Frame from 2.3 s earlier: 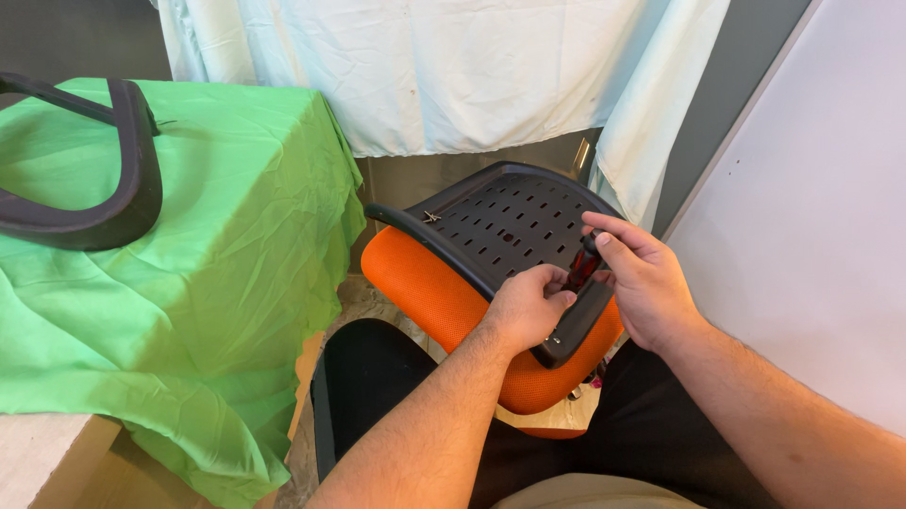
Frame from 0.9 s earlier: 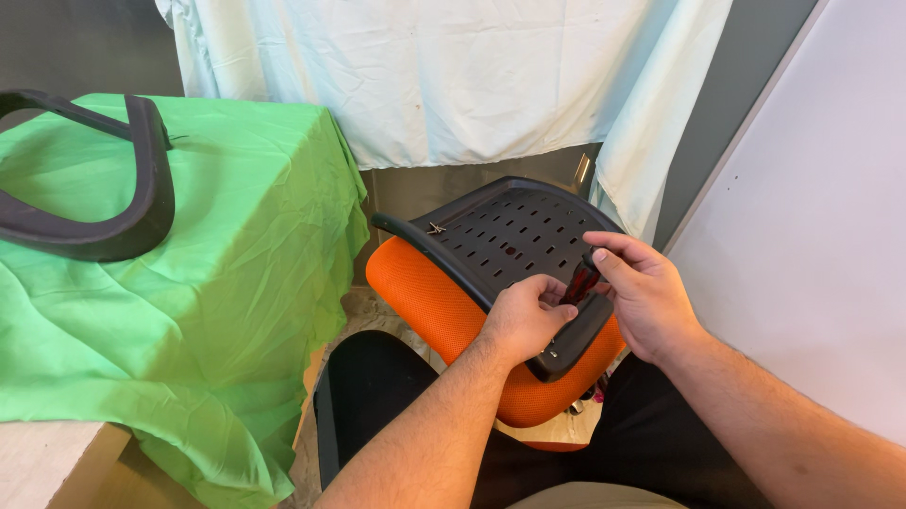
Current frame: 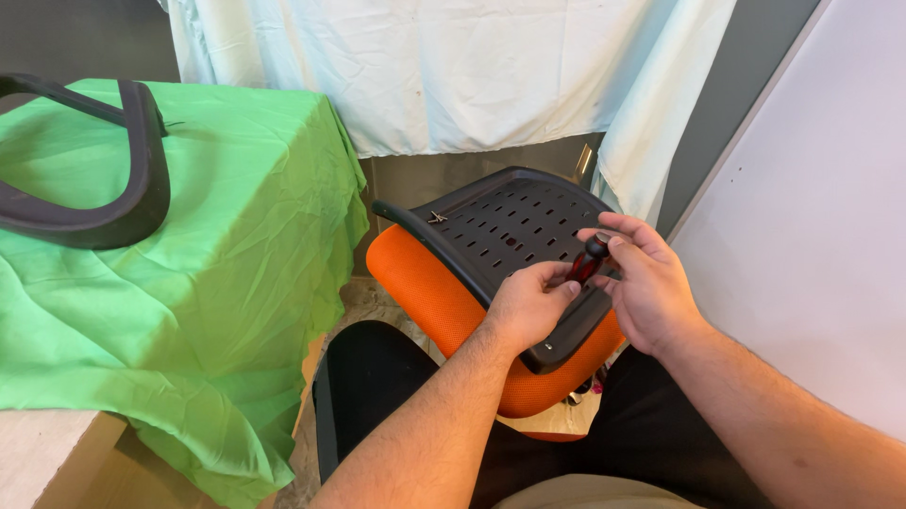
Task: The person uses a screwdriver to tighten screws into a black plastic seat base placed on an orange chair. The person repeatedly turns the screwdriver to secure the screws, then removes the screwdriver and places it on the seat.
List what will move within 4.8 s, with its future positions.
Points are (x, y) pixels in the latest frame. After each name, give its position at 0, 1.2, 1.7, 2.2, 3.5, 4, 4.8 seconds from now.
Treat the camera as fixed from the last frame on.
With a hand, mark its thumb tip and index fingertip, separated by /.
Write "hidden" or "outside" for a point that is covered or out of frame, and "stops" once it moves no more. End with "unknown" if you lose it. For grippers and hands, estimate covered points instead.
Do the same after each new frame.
left hand: (577, 286)/(576, 271) (511, 301)/(504, 319) (516, 305)/(508, 326) (516, 305)/(514, 327) (524, 305)/(518, 310) (557, 310)/(563, 269) (581, 296)/(583, 280)
right hand: (619, 240)/(601, 223) (585, 242)/(574, 225) (599, 239)/(578, 221) (587, 241)/(572, 226) (581, 248)/(571, 223) (589, 245)/(577, 222) (607, 245)/(591, 228)

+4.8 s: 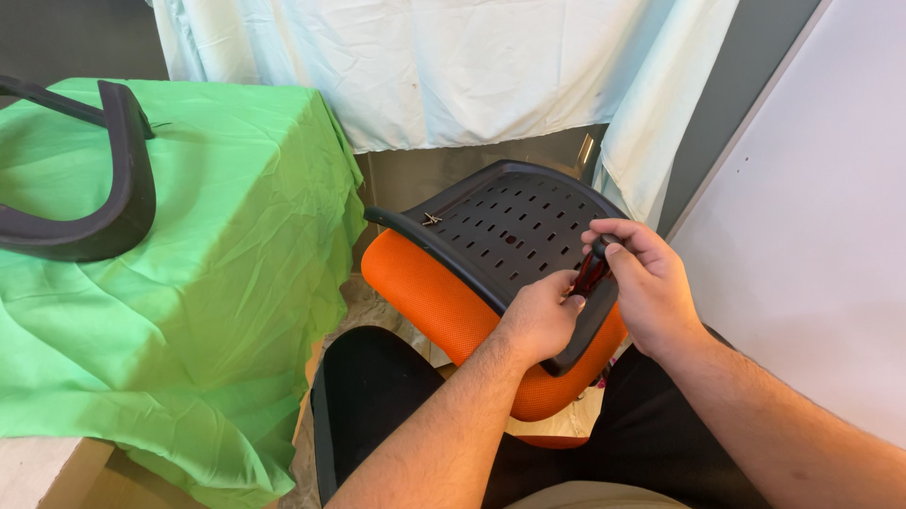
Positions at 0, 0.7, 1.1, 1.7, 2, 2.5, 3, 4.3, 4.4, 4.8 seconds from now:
red and black screwdriver: (586, 277) (574, 280) (572, 284) stops
left hand: (584, 298)/(585, 280) (547, 348)/(534, 333) (535, 339)/(525, 328) (545, 355)/(528, 334) (522, 366)/(521, 348) (538, 384)/(529, 343) (540, 389)/(527, 345) stops
right hand: (610, 246)/(594, 228) (597, 254)/(588, 224) (591, 265)/(583, 238) (598, 255)/(580, 234) (583, 268)/(574, 240) (590, 263)/(584, 232) (591, 264)/(573, 236) (579, 270)/(567, 246) (578, 270)/(568, 248) (587, 264)/(574, 241)

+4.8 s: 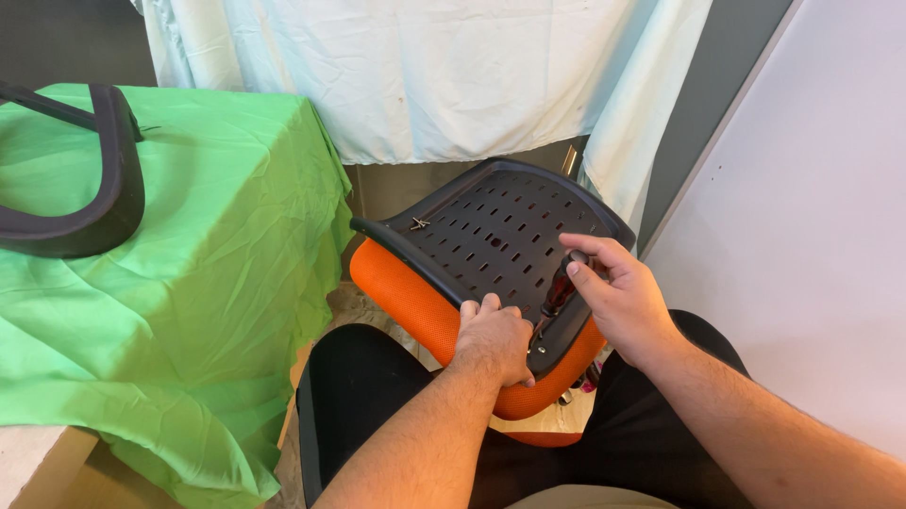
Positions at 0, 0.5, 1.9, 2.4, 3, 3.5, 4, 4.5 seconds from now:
left hand: (533, 391)/(516, 350) (532, 392)/(522, 349) (524, 353)/(518, 354) (532, 350)/(523, 340) (536, 348)/(521, 339) (531, 348)/(520, 337) (530, 349)/(519, 347) (529, 336)/(520, 335)

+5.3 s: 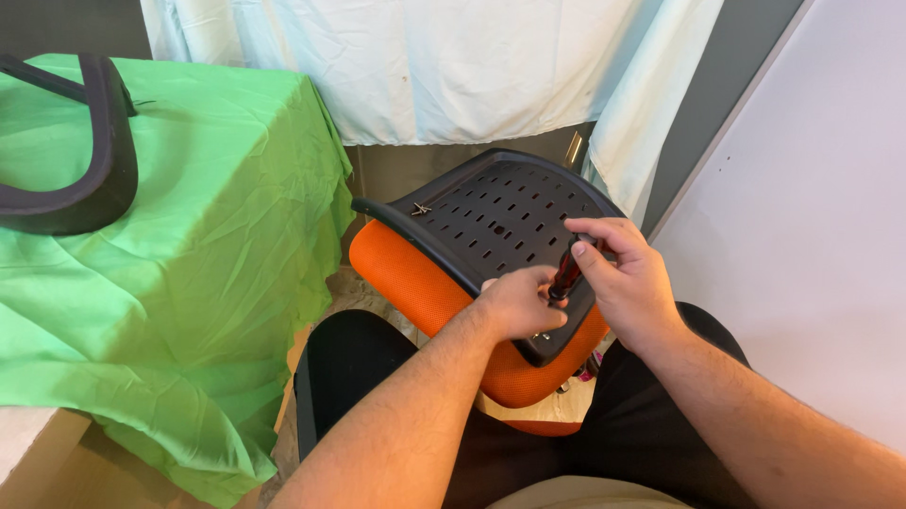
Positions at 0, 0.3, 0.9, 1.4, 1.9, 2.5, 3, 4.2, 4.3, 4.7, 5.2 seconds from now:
left hand: (557, 320)/(555, 306) (572, 297)/(560, 271) (582, 291)/(569, 269) (536, 332)/(524, 311) (532, 337)/(521, 321) (529, 338)/(519, 329) (530, 339)/(523, 327) (530, 338)/(519, 336) (533, 336)/(516, 335) (540, 335)/(522, 329) (530, 334)/(524, 331)
right hand: (579, 246)/(568, 226) (593, 229)/(577, 213) (599, 231)/(588, 213) (610, 235)/(587, 223) (589, 251)/(576, 225) (575, 256)/(567, 220) (577, 259)/(562, 232) (575, 259)/(561, 229) (568, 261)/(563, 235) (572, 262)/(567, 232) (587, 253)/(573, 223)

